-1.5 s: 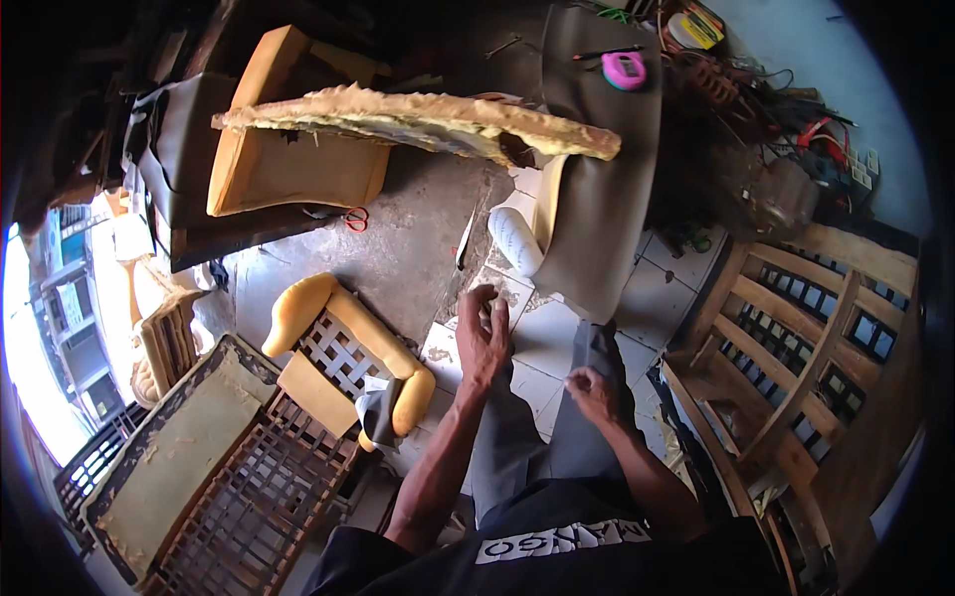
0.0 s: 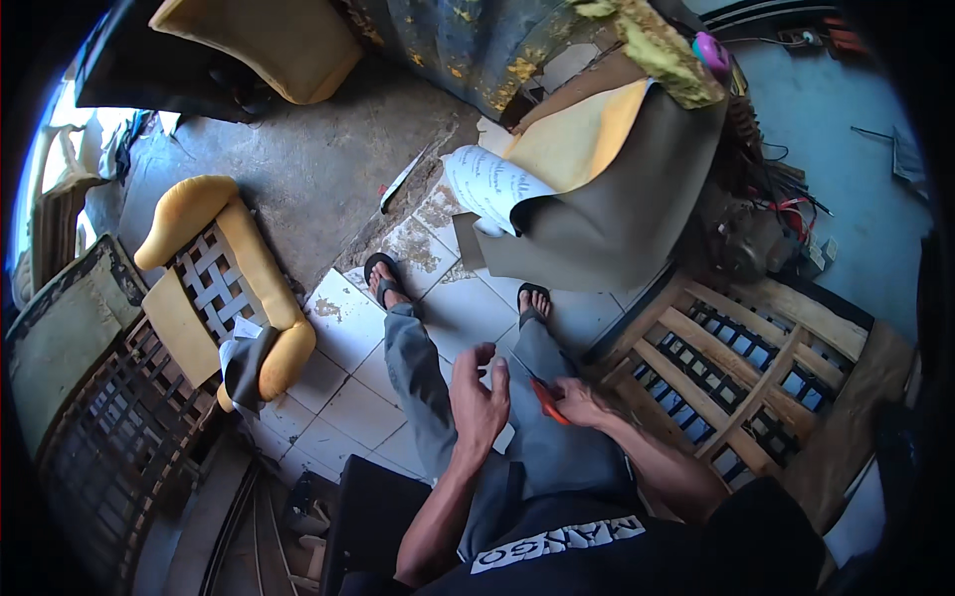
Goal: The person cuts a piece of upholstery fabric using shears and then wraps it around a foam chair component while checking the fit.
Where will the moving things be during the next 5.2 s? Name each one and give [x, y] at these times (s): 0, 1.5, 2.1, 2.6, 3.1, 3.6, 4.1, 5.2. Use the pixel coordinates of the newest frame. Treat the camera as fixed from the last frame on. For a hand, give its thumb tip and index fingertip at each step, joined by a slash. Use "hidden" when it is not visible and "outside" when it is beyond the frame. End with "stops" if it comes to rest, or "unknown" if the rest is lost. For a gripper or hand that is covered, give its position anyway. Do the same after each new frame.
orange-handled shears: [543, 395] [626, 318] [620, 317] [594, 298] [556, 279] [549, 394] [748, 229] [726, 78]
dark grey upholstery fabric sheet: [627, 201] [595, 159] [608, 161] [624, 160] [635, 168] [643, 146] [663, 95] [647, 125]
white-backed fabric offcut: [489, 191] hidden [505, 237] [497, 235] [493, 223] [372, 229] [340, 204] [340, 204]
left hand: [500, 358]/[491, 349] [561, 296]/[565, 294] [568, 306]/[572, 306] [547, 310]/[551, 309] [506, 309]/[508, 309] [281, 263]/[267, 251] [627, 136]/[605, 109] [620, 165]/[597, 152]
right hand: [537, 402]/[547, 392] [625, 350]/[636, 323] [614, 340]/[620, 324] [583, 322]/[596, 318] [534, 282]/[545, 300] [533, 392]/[546, 402] [725, 217]/[724, 234] [710, 80]/[722, 78]

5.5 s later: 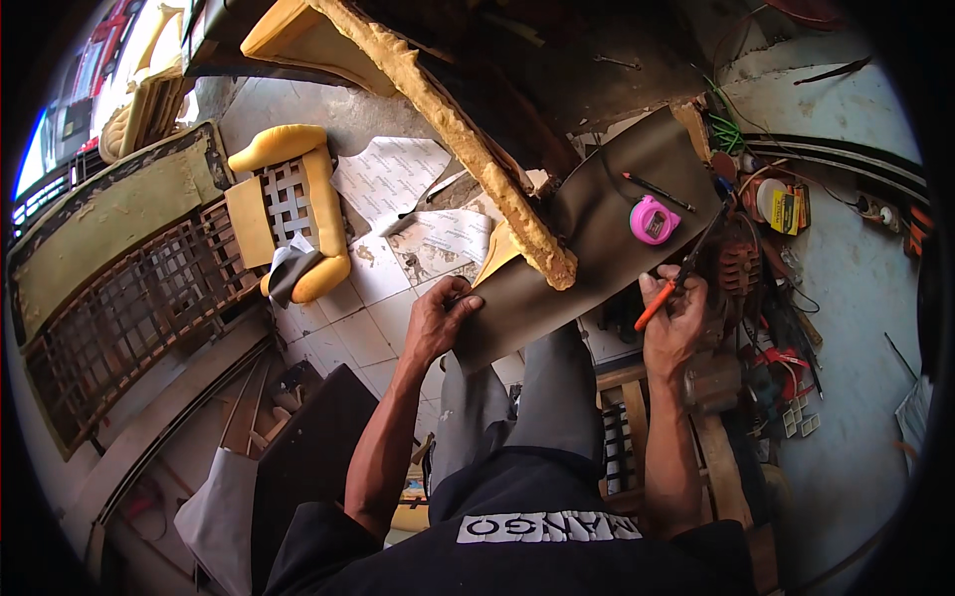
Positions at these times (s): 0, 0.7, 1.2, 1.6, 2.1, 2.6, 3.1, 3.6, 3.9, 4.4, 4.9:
orange-handled shears: [675, 280] [511, 387] [463, 440] [487, 423] [479, 413] [475, 414] [476, 382] [469, 376] [456, 370] [448, 353] [447, 345]
dark grey upholstery fabric sheet: [589, 246] [596, 280] [589, 302] [575, 294] [567, 308] [567, 298] [556, 292] [552, 291] [553, 294] [544, 291] [544, 287]
left hand: [479, 299]/[467, 291] [497, 310]/[489, 297] [481, 323]/[473, 320] [481, 315]/[473, 315] [478, 327]/[472, 328] [481, 315]/[475, 300] [469, 312]/[464, 311] [465, 312]/[461, 311] [463, 315]/[457, 314] [461, 317]/[449, 318] [457, 306]/[445, 308]
right hand: [642, 276]/[664, 269] [482, 381]/[500, 380] [445, 443]/[462, 439] [469, 433]/[493, 429] [462, 423]/[480, 415] [458, 424]/[476, 418] [458, 388]/[474, 392] [454, 384]/[462, 386] [448, 376]/[442, 378] [451, 354]/[436, 363] [430, 344]/[430, 354]

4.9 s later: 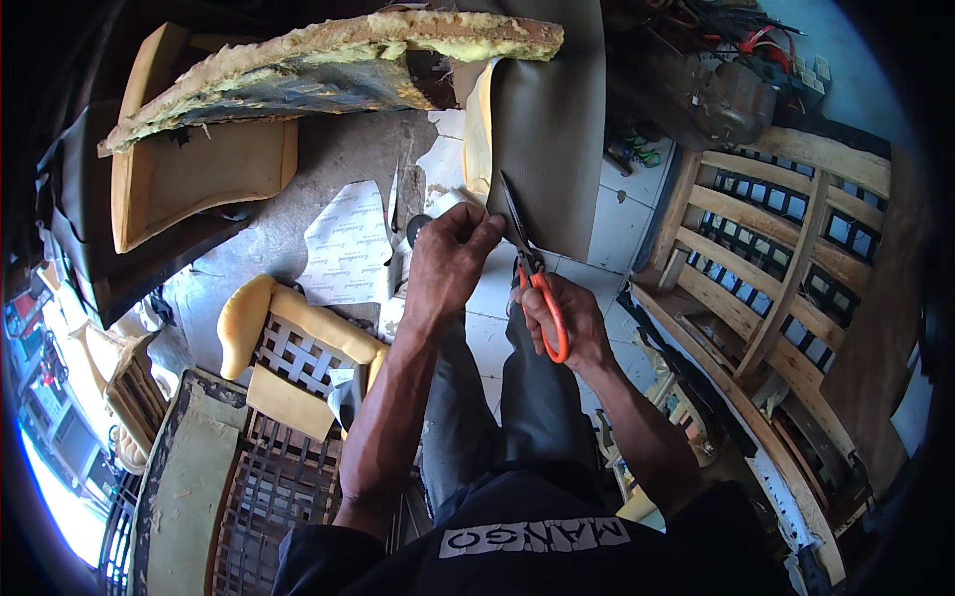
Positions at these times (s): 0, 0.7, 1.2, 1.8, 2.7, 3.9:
orange-handled shears: [533, 271] [511, 239] [513, 216] [502, 186] [500, 153] [627, 105]
dark grey upholstery fabric sheet: [549, 134] [552, 125] [554, 120] [552, 107] [544, 90] [576, 83]
left hand: [499, 217]/[491, 237] [485, 228]/[477, 245] [477, 232]/[466, 248] [467, 241]/[459, 252] [453, 246]/[441, 258] [514, 78]/[496, 69]
right hand: [516, 287]/[528, 299] [507, 235]/[497, 276] [508, 211]/[491, 257] [508, 173]/[485, 231] [516, 135]/[477, 183] [623, 121]/[647, 131]

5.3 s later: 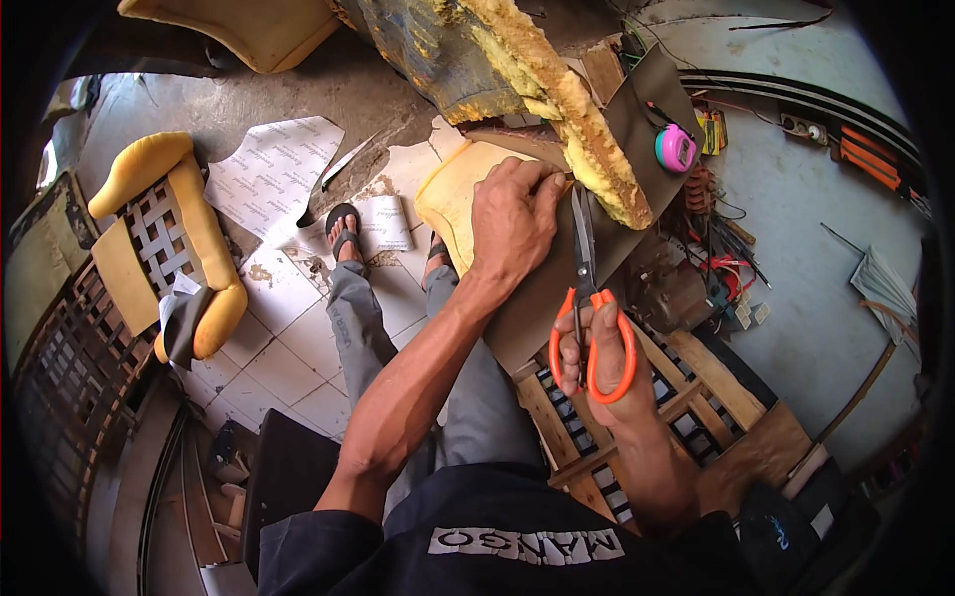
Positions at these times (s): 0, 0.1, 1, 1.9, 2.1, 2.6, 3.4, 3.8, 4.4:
orange-handled shears: [586, 291] [576, 288] [675, 316] [645, 144] [641, 145] [640, 144] [647, 139] [679, 123] [689, 134]
dark grey upholstery fabric sheet: [612, 231] [610, 234] [616, 229] [625, 176] [601, 186] [593, 186] [640, 157] [640, 157] [586, 184]
left hand: [557, 176]/[550, 171] [556, 176]/[549, 171] [533, 224]/[537, 189] [583, 125]/[571, 104] [588, 156]/[570, 138] [573, 172]/[552, 153] [522, 231]/[508, 204] [575, 190]/[581, 166] [478, 255]/[450, 243]
right hand: [605, 300]/[559, 322] [598, 294]/[546, 320] [618, 333]/[644, 316] [627, 169]/[662, 147] [620, 174]/[654, 147] [618, 175]/[654, 148] [633, 172]/[658, 148] [671, 138]/[682, 138] [662, 139]/[684, 127]

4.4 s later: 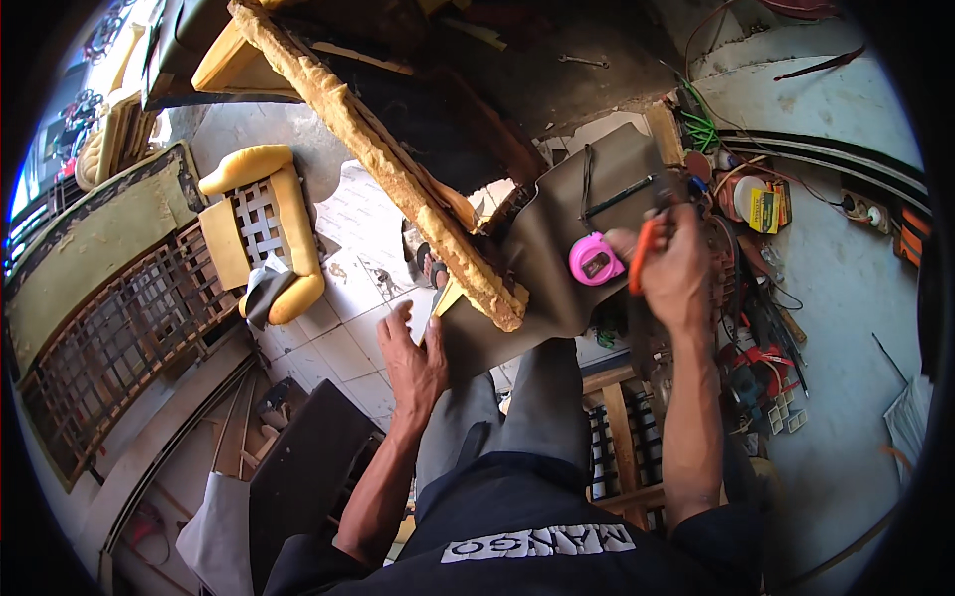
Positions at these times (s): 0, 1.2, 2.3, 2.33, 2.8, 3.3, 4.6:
orange-handled shears: [652, 226] [651, 220] [461, 375] [461, 375] [466, 375] [471, 367] [615, 204]
dark grey upholstery fabric sheet: [545, 268] [560, 278] [562, 269] stops
pink and teal tape measure: [595, 259] [595, 259] [595, 259] [595, 259] [595, 259] [595, 259] [616, 233]
black pencil: [618, 197] [618, 197] [618, 197] [618, 197] [618, 197] [618, 197] [600, 160]
left hand: [426, 314]/[408, 302] [455, 416]/[448, 410] [473, 312]/[464, 310] [473, 312]/[465, 311] [474, 313]/[464, 310] [473, 316]/[466, 314] [477, 389]/[453, 374]
right hand: [608, 234]/[656, 216] [616, 227]/[654, 221] [445, 384]/[447, 386] [447, 382]/[448, 384] [448, 387]/[450, 392] [455, 377]/[452, 389] [589, 246]/[629, 199]

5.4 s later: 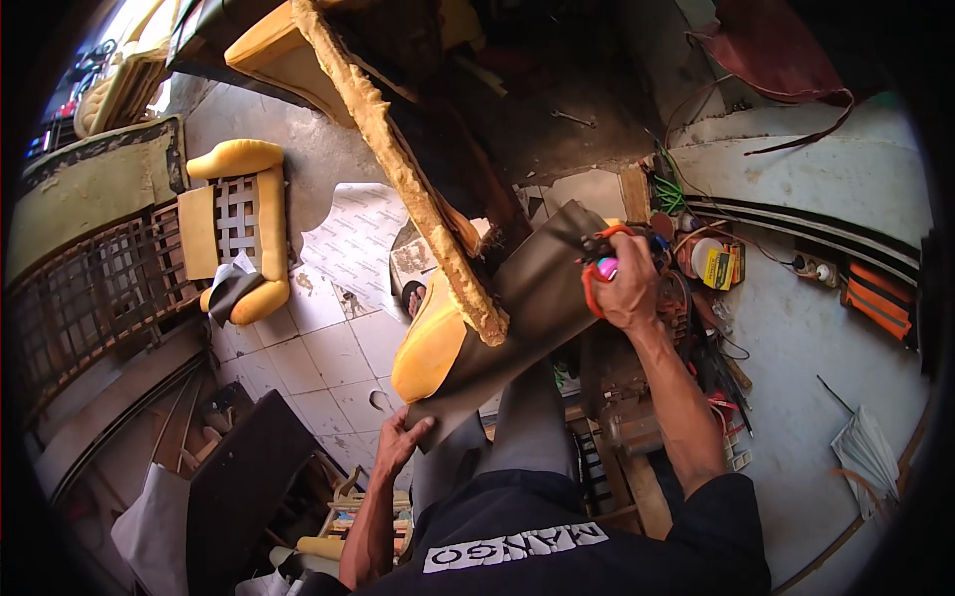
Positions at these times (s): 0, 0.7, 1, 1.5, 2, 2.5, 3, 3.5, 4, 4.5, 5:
orange-handled shears: [597, 250] [544, 139] outside outside outside hidden hidden hidden hidden hidden hidden
dark grey upholstery fabric sheet: [525, 305] [520, 357] [534, 332] [607, 292] [592, 300] [556, 302] [558, 367] [545, 322] [554, 364] [536, 363] [539, 338]
pink and teal tape measure: [604, 268] [515, 177] [427, 8] outside outside hidden hidden hidden hidden hidden hidden
black pencil: [536, 185] [487, 160] [411, 11] outside outside hidden hidden hidden hidden hidden hidden
left hand: [428, 414]/[426, 405] [439, 442]/[439, 432] [455, 434]/[455, 420] [456, 364]/[459, 360] [436, 337]/[442, 337] [425, 419]/[429, 409] [404, 418]/[406, 416] [423, 386]/[403, 364] [488, 347]/[469, 362] [483, 340]/[466, 356] [478, 332]/[467, 348]
right hand: [594, 257]/[610, 238] [525, 126]/[497, 126] outside outside outside [581, 184]/[604, 176] [659, 277]/[665, 266] [614, 251]/[617, 210] [546, 316]/[557, 297] [535, 302]/[550, 287] [535, 279]/[546, 269]

